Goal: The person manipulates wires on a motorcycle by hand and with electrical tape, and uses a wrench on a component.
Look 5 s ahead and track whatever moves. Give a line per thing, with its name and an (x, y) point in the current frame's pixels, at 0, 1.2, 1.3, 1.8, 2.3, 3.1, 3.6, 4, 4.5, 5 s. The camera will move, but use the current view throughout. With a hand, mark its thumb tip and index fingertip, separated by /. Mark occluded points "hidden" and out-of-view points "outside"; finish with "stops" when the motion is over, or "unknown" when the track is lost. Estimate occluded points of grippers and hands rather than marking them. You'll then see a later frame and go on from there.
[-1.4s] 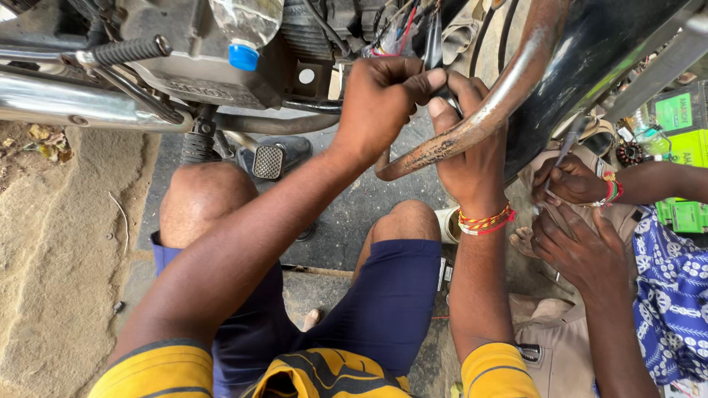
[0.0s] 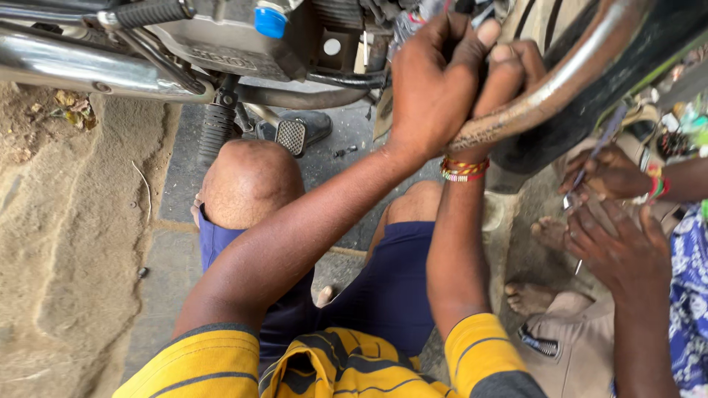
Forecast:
black electrical tape roll: hidden (521, 79) (517, 78) (515, 94) (527, 194) hidden hidden hidden hidden hidden
motorcycle wire bundle with plastic wrap: (420, 18) (411, 32) (407, 35) (410, 44) hidden hidden (486, 46) (494, 16) (511, 11) outside
left hand: (488, 25)/(472, 48) (500, 35)/(487, 41) (500, 34)/(487, 40) (500, 45)/(492, 47) (486, 50)/(474, 55) (532, 16)/outside outside outside outside outside
right hand: (657, 212)/(620, 215) (625, 220)/(575, 211) (621, 220)/(572, 213) (613, 224)/(578, 212) (570, 239)/(570, 228) (595, 249)/(589, 230) (515, 134)/(528, 121) outside outside outside

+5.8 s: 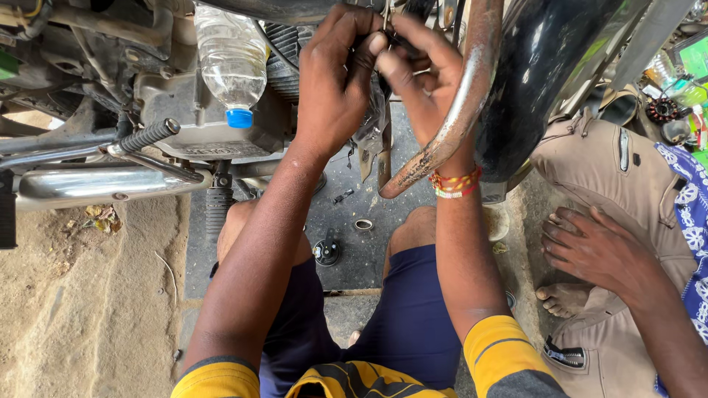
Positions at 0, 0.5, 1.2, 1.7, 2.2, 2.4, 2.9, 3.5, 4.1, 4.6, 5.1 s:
motorcycle wire bundle with plastic wrap: (383, 55) (389, 63) (386, 62) (386, 59) (385, 62) (382, 63) (385, 64) (381, 69) (368, 68) (375, 69) (376, 59)
left hand: (379, 39)/(375, 32) (392, 49)/(391, 29) (374, 39)/(379, 38) (377, 48)/(379, 28) (375, 31)/(370, 24) (378, 34)/(374, 28) (379, 36)/(373, 27) (377, 59)/(383, 38) (365, 44)/(370, 36) (370, 53)/(372, 37) (315, 26)/(320, 23)
right hand: (385, 62)/(407, 12) (422, 37)/(422, 45) (397, 38)/(394, 29) (397, 39)/(394, 28) (406, 47)/(406, 16) (387, 45)/(386, 18) (395, 51)/(414, 17) (405, 53)/(433, 50) (397, 72)/(405, 66) (379, 45)/(387, 40) (400, 43)/(399, 39)

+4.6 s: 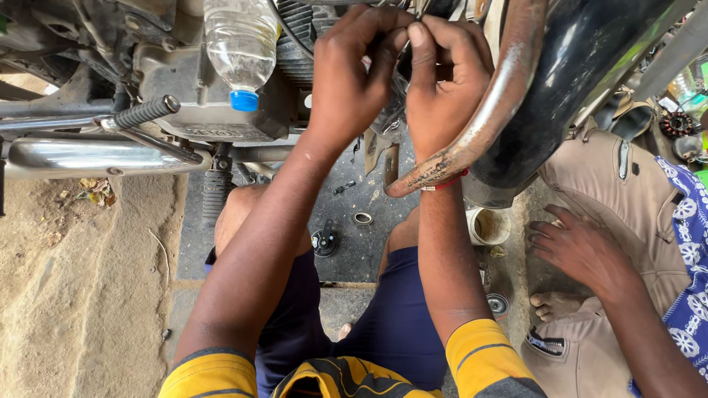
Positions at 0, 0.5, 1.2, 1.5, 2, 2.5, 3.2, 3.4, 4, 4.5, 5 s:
motorcycle wire bundle with plastic wrap: (404, 55) (406, 44) (409, 47) (409, 41) (415, 43) (420, 44) (412, 52) (418, 53) (403, 56) (406, 60) (393, 70)
left hand: (401, 37)/(405, 20) (344, 3)/outside (399, 29)/(406, 26) (408, 26)/(394, 13) (409, 32)/(393, 3) (415, 39)/(423, 12) (410, 36)/(404, 11) (414, 33)/(404, 9) (399, 25)/(393, 15) (409, 37)/(413, 15) (412, 30)/(415, 29)
right hand: (412, 30)/(420, 25) (435, 29)/(433, 24) (438, 29)/(423, 11) (433, 25)/(418, 24) (433, 29)/(418, 25) (445, 34)/(429, 21) (441, 66)/(443, 29) (440, 57)/(441, 25) (410, 35)/(422, 9) (428, 41)/(433, 47) (420, 40)/(428, 52)

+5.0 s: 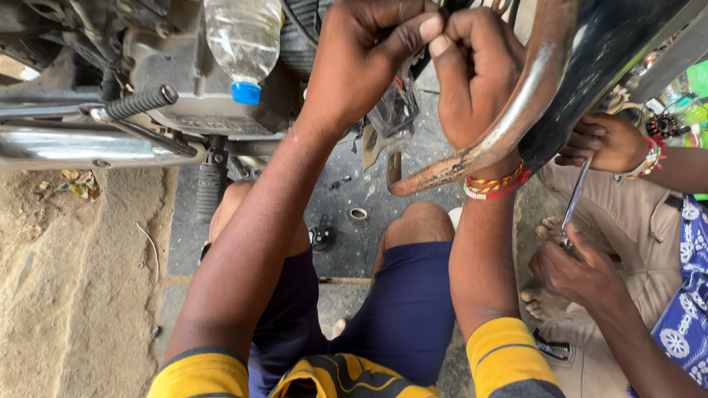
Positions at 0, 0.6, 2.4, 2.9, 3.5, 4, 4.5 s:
black electrical tape roll: hidden hidden hidden hidden hidden (465, 199) (491, 182)
motorcycle wire bundle with plastic wrap: (412, 61) (423, 56) (412, 40) (422, 48) (433, 57) stops
left hand: (433, 20)/(437, 19) (430, 32)/outside (374, 13)/outside unknown
right hand: (442, 30)/(448, 44) (445, 40)/(450, 53) (452, 15)/(459, 8) (441, 161)/(444, 155) (401, 203)/(404, 196) (472, 202)/(476, 188) (495, 197)/(500, 162)

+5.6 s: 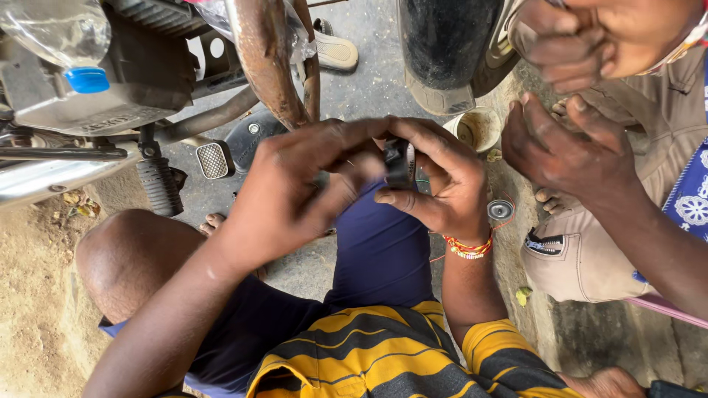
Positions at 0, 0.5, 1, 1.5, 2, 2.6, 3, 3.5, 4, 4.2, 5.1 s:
black electrical tape roll: (398, 164) (388, 162) (387, 165) (405, 139) outside outside outside outside hidden hidden outside
motorcycle wire bundle with plastic wrap: (221, 13) (221, 13) (221, 13) (221, 13) outside outside outside outside outside outside outside
left hand: (374, 177)/(380, 131) (355, 169)/(356, 145) (357, 194)/(354, 164) (169, 91)/(162, 58) outside outside outside outside outside outside outside
right hand: (380, 198)/(392, 123) (377, 173)/(376, 137) (399, 180)/(396, 164) (411, 129)/(395, 110) outside outside outside outside outside outside outside

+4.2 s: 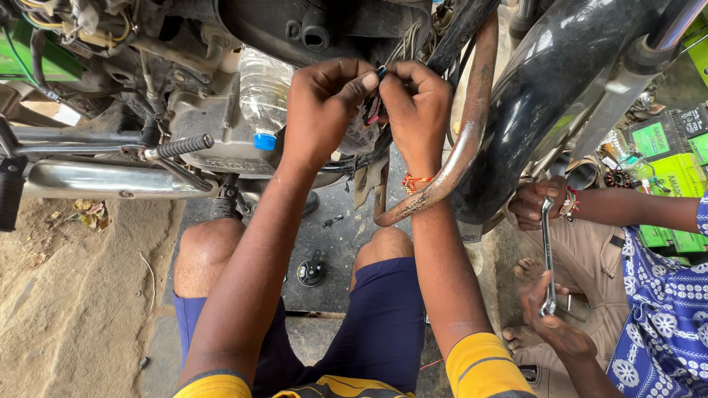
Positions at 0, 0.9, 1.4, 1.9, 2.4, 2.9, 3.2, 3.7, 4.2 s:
motorcycle wire bundle with plastic wrap: (377, 88) (385, 84) (386, 87) (381, 86) (383, 83) stops
left hand: (373, 78)/(373, 81) (376, 85)/(370, 85) (385, 86)/(362, 57) (382, 72)/(377, 57) (376, 72)/(375, 56) (378, 111)/(384, 78) (378, 110)/(390, 82) (372, 73)/(372, 65) (385, 80)/(389, 83)
right hand: (387, 75)/(380, 71) (395, 71)/(387, 75) (396, 69)/(390, 86) (392, 72)/(385, 69) (393, 70)/(385, 67) (401, 73)/(386, 74) (406, 72)/(393, 71) (392, 75)/(389, 61) (364, 117)/(400, 56)

